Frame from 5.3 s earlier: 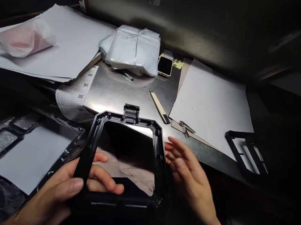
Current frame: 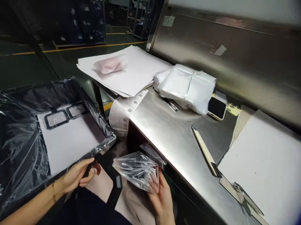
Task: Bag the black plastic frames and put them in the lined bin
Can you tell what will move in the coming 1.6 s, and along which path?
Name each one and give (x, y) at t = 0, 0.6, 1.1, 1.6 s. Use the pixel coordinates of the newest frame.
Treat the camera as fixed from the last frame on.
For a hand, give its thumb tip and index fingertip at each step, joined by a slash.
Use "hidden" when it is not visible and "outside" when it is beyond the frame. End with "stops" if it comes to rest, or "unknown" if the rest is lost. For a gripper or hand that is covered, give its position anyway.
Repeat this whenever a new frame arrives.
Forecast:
black plastic frame: (101, 184) (108, 202) (105, 207) (105, 206)
clear plastic bag: hidden (133, 168) (123, 168) (125, 193)
left hand: (98, 160)/(101, 166) (113, 170)/(114, 172) (109, 169)/(108, 179) (107, 170)/(104, 181)

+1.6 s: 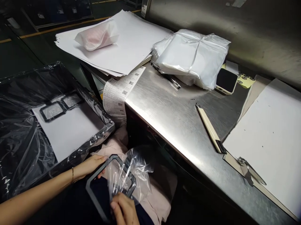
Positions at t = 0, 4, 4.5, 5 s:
black plastic frame: (111, 186) hidden (58, 127) (58, 127)
clear plastic bag: (128, 175) hidden (60, 127) (60, 127)
black plastic frame: hidden outside (170, 193) (144, 195)
right hand: (114, 200)/(113, 205) outside unknown

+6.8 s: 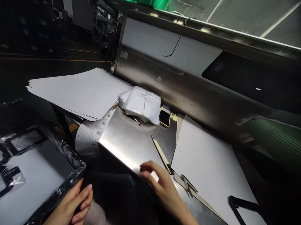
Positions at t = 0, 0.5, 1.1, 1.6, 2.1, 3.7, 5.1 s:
black plastic frame: (106, 200) (106, 192) (107, 181) (104, 223) (104, 219) (97, 224) outside
clear plastic bag: hidden hidden (137, 150) (116, 192) (126, 210) (113, 206) outside
right hand: (143, 169)/(142, 168) (146, 108)/(147, 107) (128, 158)/(127, 167) (133, 198)/(125, 203) outside unknown

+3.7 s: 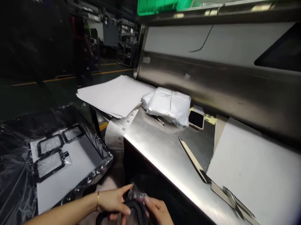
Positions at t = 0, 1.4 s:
black plastic frame: (123, 214) outside
clear plastic bag: (137, 201) (131, 223)
left hand: (130, 210)/(132, 190) (116, 199)/(106, 210)

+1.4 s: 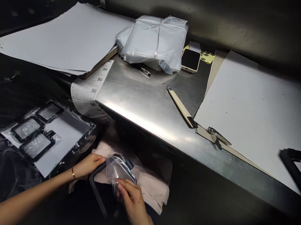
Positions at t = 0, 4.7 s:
black plastic frame: (112, 186) (39, 171)
clear plastic bag: (121, 172) (41, 171)
black plastic frame: (293, 166) (133, 150)
left hand: (107, 158)/(100, 168) (128, 178)/(130, 167)
right hand: (119, 185)/(115, 182) (202, 172)/(205, 157)

